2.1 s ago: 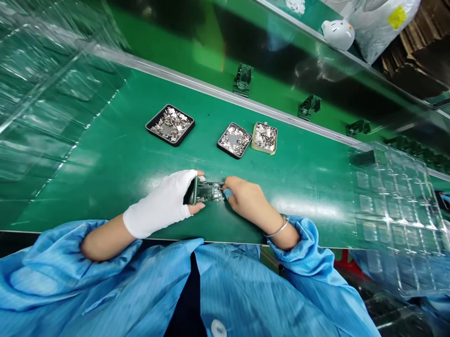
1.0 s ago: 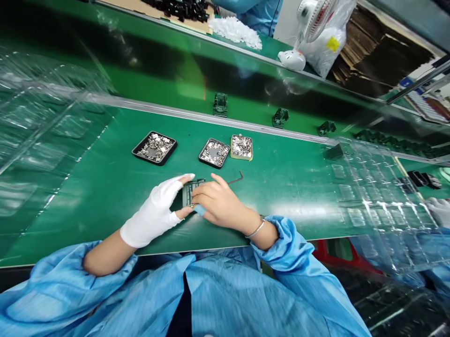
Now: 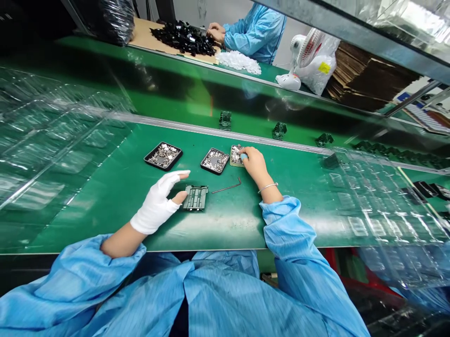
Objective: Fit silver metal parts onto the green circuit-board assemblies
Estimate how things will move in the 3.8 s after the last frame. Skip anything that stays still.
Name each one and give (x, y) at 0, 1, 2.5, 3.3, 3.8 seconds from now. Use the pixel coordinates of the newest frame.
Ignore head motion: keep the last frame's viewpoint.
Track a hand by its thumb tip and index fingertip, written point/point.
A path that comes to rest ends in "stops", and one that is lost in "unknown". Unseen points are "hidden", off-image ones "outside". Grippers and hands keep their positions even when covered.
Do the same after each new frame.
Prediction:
green circuit-board assembly: (195, 198) (195, 198) (196, 200) (197, 199) (200, 187)
small silver metal plate: hidden (244, 151) (195, 187) (196, 184) hidden
left hand: (187, 191)/(188, 177) (197, 177)/(201, 173) (194, 189)/(200, 188) (197, 188)/(198, 175) (199, 203)/(197, 177)
right hand: (245, 157)/(239, 154) (248, 153)/(242, 150) (202, 190)/(200, 191) (200, 187)/(200, 184) (198, 188)/(200, 175)

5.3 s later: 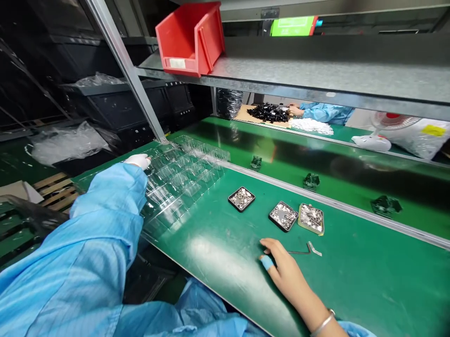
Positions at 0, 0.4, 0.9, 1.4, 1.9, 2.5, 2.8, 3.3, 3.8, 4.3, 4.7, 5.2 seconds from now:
green circuit-board assembly: hidden hidden (198, 143) (256, 259) (258, 251) stops
small silver spring contact: hidden hidden hidden hidden hidden hidden (251, 208) (260, 218) (259, 219) (264, 221) (269, 221) (272, 234)
right hand: (267, 257)/(258, 245) (268, 253)/(261, 244) (268, 248)/(262, 237) (255, 276)/(257, 244) (264, 258)/(264, 236) (266, 257)/(264, 237) (267, 223)/(264, 212) (266, 221)/(261, 220) (264, 226)/(257, 220) (267, 222)/(265, 223) (276, 222)/(272, 223) (276, 234)/(275, 237)

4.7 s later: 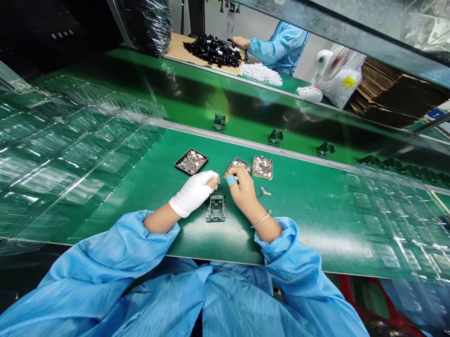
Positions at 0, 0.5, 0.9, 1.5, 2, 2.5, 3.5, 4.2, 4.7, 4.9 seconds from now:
green circuit-board assembly: (216, 209) (216, 209) (212, 206) (216, 208) (215, 208) (215, 207) (225, 206) (220, 215) stops
small silver spring contact: (224, 177) (229, 189) (219, 203) (220, 202) hidden hidden hidden hidden hidden hidden
small silver metal contact: hidden hidden hidden hidden hidden hidden hidden (218, 203) (214, 189) (214, 188)
left hand: (217, 178)/(216, 186) (210, 196)/(210, 180) (213, 206)/(215, 189) (217, 210)/(217, 195) (216, 211)/(219, 196) (213, 206)/(219, 193) (222, 206)/(221, 191) (217, 205)/(215, 203) (212, 192)/(212, 192) (211, 193)/(213, 194)
right hand: (230, 177)/(227, 178) (232, 188)/(231, 191) (225, 203)/(222, 206) (227, 203)/(222, 204) (227, 204)/(222, 205) (224, 202)/(222, 205) (232, 204)/(224, 199) (227, 211)/(218, 205) (244, 172)/(238, 173) (242, 173)/(237, 174)

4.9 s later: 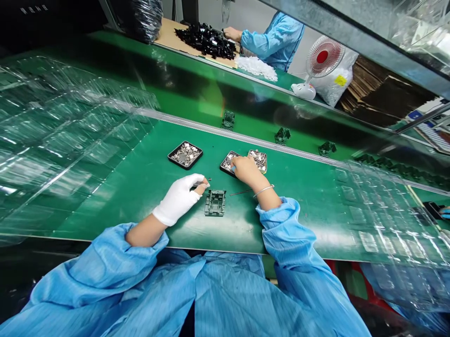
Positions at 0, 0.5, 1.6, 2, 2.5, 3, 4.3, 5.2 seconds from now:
thin dark L-shaped hex key: (240, 193) (240, 193) (240, 193) (240, 193) hidden hidden hidden (231, 195)
small silver metal contact: (209, 181) (208, 182) (209, 180) (209, 179) (215, 186) (219, 201) hidden hidden
left hand: (206, 185)/(207, 187) (206, 186)/(208, 188) (206, 181)/(208, 184) (206, 180)/(207, 183) (218, 185)/(214, 190) (216, 212)/(214, 204) (216, 210)/(215, 187) (215, 209)/(213, 183)
right hand: (237, 167)/(231, 168) (238, 168)/(232, 170) (238, 166)/(233, 168) (242, 166)/(235, 164) (218, 185)/(216, 187) (222, 206)/(222, 208) (228, 198)/(220, 196) (238, 193)/(231, 191)

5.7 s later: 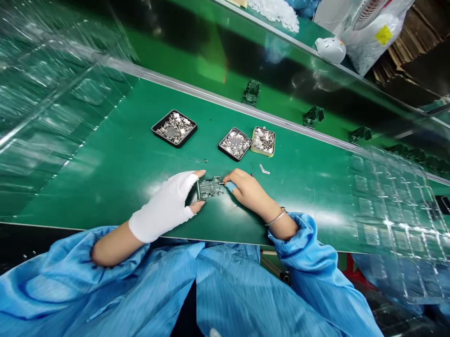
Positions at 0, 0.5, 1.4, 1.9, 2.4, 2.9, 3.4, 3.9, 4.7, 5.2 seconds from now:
green circuit-board assembly: (210, 188) (210, 190) (209, 187) (209, 190) (213, 196) (213, 196) (213, 196) (211, 195) (213, 194) (213, 169)
thin dark L-shaped hex key: (223, 183) (224, 193) (248, 173) stops
small silver metal plate: (262, 168) (262, 168) (262, 168) (257, 171) (252, 174) (237, 176) (219, 177) (210, 180) hidden hidden
left hand: (201, 199)/(203, 173) (201, 201)/(206, 176) (201, 200)/(201, 183) (208, 202)/(211, 176) (204, 181)/(210, 173) (235, 175)/(228, 176) (206, 180)/(212, 172) (210, 184)/(217, 180) (206, 177)/(205, 161) (211, 185)/(209, 161)
right hand: (235, 186)/(223, 186) (237, 193)/(224, 193) (229, 184)/(224, 182) (257, 170)/(250, 169) (259, 179)/(256, 177) (241, 180)/(236, 177) (229, 177)/(225, 180) (218, 185)/(212, 185) (225, 175)/(222, 171) (213, 171)/(216, 153)

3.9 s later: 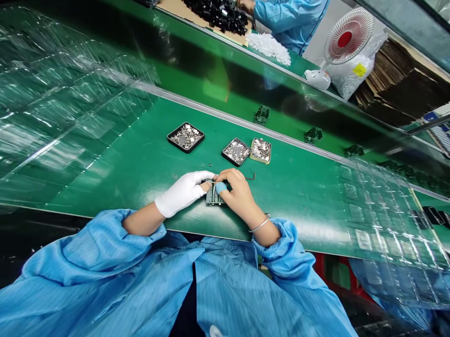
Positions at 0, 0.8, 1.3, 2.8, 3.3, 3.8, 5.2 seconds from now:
green circuit-board assembly: (214, 193) (216, 192) (217, 171) hidden hidden hidden hidden
small silver metal plate: (263, 176) (263, 176) (263, 176) (263, 176) (263, 176) (263, 176) (218, 178)
left hand: (215, 182)/(220, 181) (211, 177)/(211, 164) (214, 184)/(214, 164) outside outside unknown
right hand: (220, 185)/(216, 184) (227, 175)/(225, 173) (218, 172)/(220, 158) (230, 193)/(218, 189) (233, 194)/(221, 189) (226, 176)/(225, 161) (226, 181)/(222, 176)

